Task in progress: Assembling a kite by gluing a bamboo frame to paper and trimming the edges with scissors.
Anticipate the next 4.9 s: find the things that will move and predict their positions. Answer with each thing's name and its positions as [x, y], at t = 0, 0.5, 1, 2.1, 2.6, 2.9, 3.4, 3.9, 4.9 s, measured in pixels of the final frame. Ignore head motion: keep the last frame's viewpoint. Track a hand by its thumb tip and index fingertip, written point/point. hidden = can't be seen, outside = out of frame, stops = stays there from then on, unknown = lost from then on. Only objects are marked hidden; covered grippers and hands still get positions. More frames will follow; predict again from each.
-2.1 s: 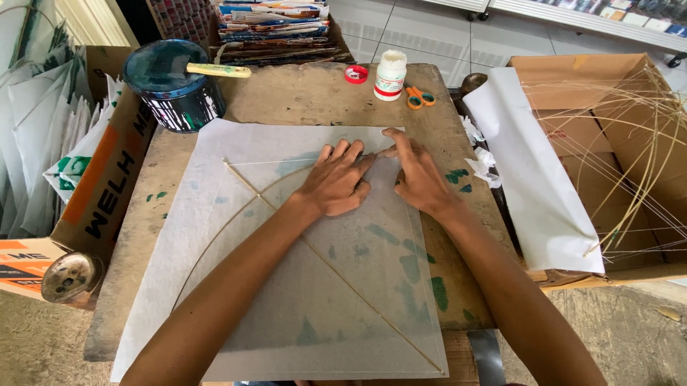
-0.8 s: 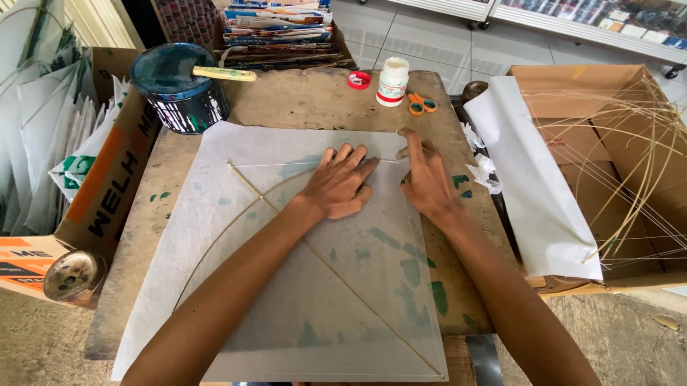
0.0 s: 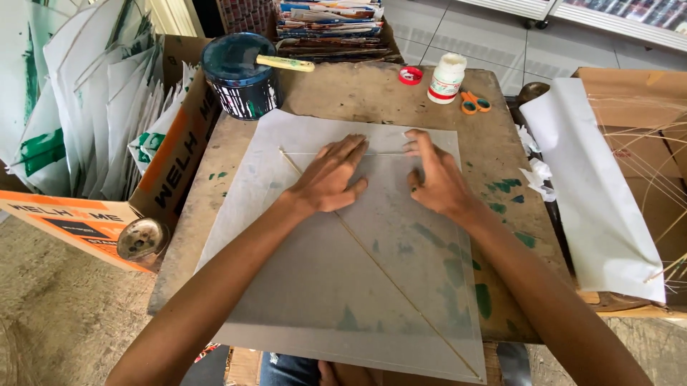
left hand: [366, 180]/[367, 147] [365, 187]/[372, 154] [351, 168]/[353, 135] [270, 171]/[280, 148] [267, 172]/[276, 155] [266, 173]/[275, 155] [266, 176]/[276, 154] [264, 177]/[275, 155] [259, 170]/[276, 154]
right hand: [416, 173]/[405, 138] [410, 171]/[392, 138] [398, 175]/[386, 136] [309, 188]/[303, 151] [306, 185]/[298, 152] [308, 186]/[302, 149] stops

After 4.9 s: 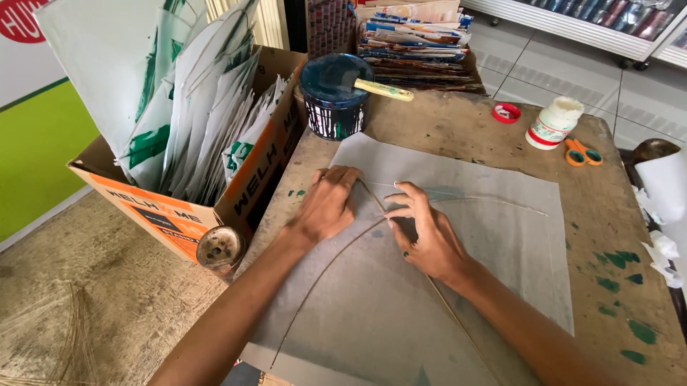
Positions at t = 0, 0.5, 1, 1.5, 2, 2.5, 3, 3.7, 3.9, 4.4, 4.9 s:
left hand: [341, 195]/[360, 181] [342, 196]/[358, 176] [342, 197]/[363, 178] [341, 197]/[361, 181] [342, 195]/[364, 184] [339, 196]/[361, 184] [347, 197]/[361, 189] [354, 201]/[361, 194] [364, 205]/[361, 194] [379, 223]/[367, 183] [434, 269]/[429, 205]
right hand: [395, 224]/[397, 184] [394, 223]/[397, 184] [393, 223]/[397, 184] [394, 223]/[397, 184] [393, 224]/[397, 185] [390, 222]/[384, 192] [388, 217]/[385, 189] [407, 220]/[403, 192] [405, 220]/[398, 195] [425, 211]/[424, 178] [456, 213]/[471, 184]

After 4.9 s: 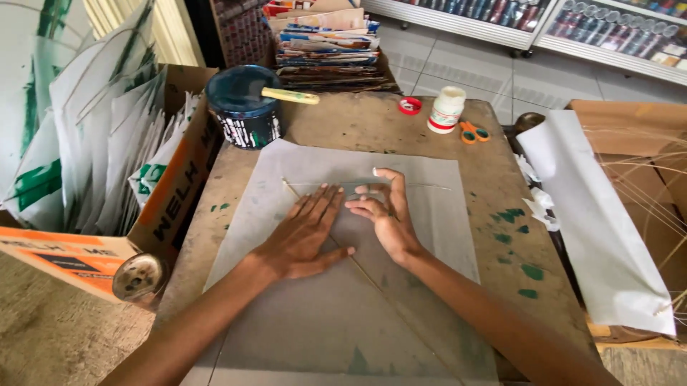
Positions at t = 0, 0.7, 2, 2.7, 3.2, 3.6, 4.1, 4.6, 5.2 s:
left hand: [353, 254]/[343, 196] [398, 239]/[389, 188] [430, 233]/[418, 182] [432, 231]/[420, 180] [433, 232]/[425, 186] [436, 232]/[425, 186] [435, 232]/[426, 181] [403, 190]/[401, 177] [380, 212]/[362, 166]
right hand: [368, 199]/[378, 172] [450, 185]/[471, 154] [451, 192]/[462, 154] [451, 207]/[438, 165] [447, 211]/[435, 162] [451, 203]/[445, 160] [462, 197]/[477, 152] [451, 188]/[462, 158] [391, 207]/[401, 161]

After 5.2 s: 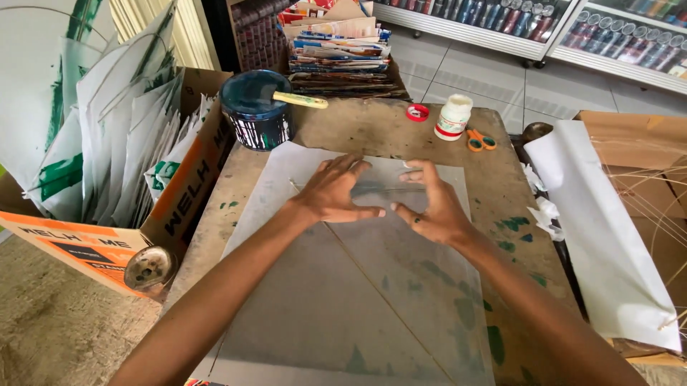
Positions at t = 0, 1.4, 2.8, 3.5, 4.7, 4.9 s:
bamboo kite frame: [352, 261] [352, 261] [352, 261] [352, 261] [360, 275] [359, 272]
paintbrush with yellow handle: [290, 99] [290, 98] [245, 105] [247, 111] stops
left hand: [385, 214]/[369, 169] [304, 123]/[305, 120] [225, 120]/[239, 124] [349, 185]/[352, 186] [380, 198]/[380, 196] [372, 199]/[375, 195]
right hand: [396, 210]/[407, 165] [322, 95]/[341, 78] [235, 119]/[267, 105] [386, 174]/[400, 154] [464, 185]/[487, 161] [462, 190]/[475, 161]

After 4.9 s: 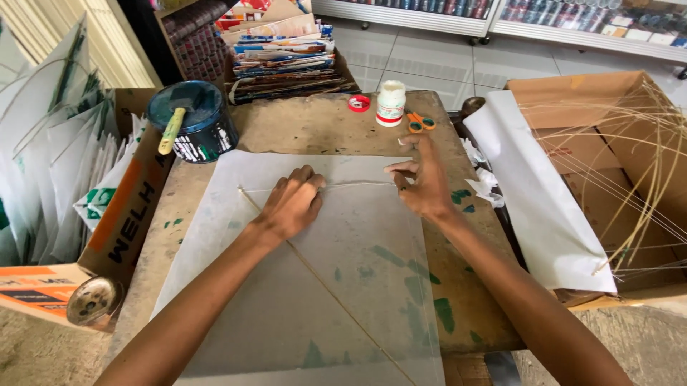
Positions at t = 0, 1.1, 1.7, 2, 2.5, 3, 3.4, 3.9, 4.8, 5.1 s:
bamboo kite frame: [311, 270] [304, 266] [300, 266] [299, 268] [292, 267] [265, 276] [255, 279] [261, 283] [251, 286] [250, 286]
translucent white paper sheet: [307, 271] [313, 265] [309, 264] [309, 266] [303, 266] [278, 276] [265, 276] [267, 282] [255, 284] [253, 285]
left hand: [316, 197]/[318, 192] [247, 234]/[245, 241] [242, 240]/[241, 235] [241, 239]/[239, 234] [234, 231]/[238, 228] [216, 232]/[223, 229] [239, 226]/[238, 224] [244, 230]/[240, 230] [244, 225]/[249, 221] [282, 206]/[279, 182]
right hand: [395, 174]/[401, 145] [291, 205]/[274, 185] [291, 203]/[275, 180] [291, 205]/[275, 184] [285, 206]/[269, 187] [269, 211]/[250, 191] [267, 213]/[247, 196] [265, 217]/[246, 200] [274, 217]/[258, 198] [328, 199]/[318, 171]

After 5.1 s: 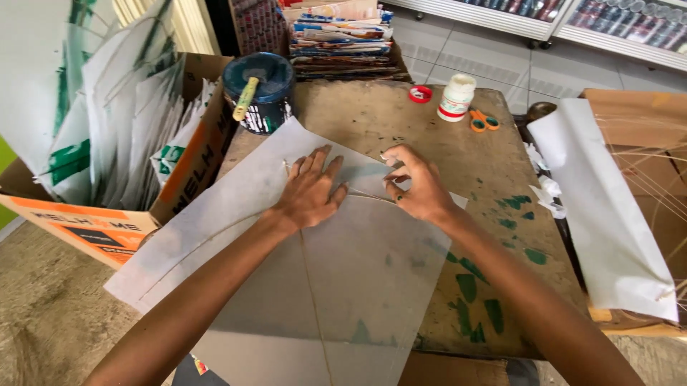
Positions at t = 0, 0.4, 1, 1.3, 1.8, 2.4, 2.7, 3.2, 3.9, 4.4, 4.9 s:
translucent white paper sheet: [305, 257] [303, 260] [300, 254] [298, 251] [304, 240] [304, 240] [304, 240] [304, 240] [304, 240] [298, 250] [300, 255]
orange-handled scissors: [481, 120] [481, 120] [481, 120] [481, 120] [481, 120] [489, 122] [491, 129] [492, 140] [480, 170] [464, 163] [455, 170]
left hand: [344, 185]/[341, 161] [356, 194]/[348, 163] [395, 174]/[402, 167] [394, 176]/[401, 171] [419, 160]/[423, 152] [480, 136]/[476, 132] [480, 140]/[476, 131] [474, 151]/[473, 155] [431, 171]/[438, 163] [416, 181]/[416, 177] [409, 181]/[412, 183]
right hand: [389, 184]/[384, 155] [408, 191]/[406, 158] [417, 191]/[421, 162] [415, 194]/[421, 165] [478, 153]/[471, 138] [502, 131]/[507, 111] [499, 135]/[499, 119] [517, 157]/[521, 136] [475, 184]/[482, 160] [468, 184]/[482, 150] [458, 192]/[472, 155]

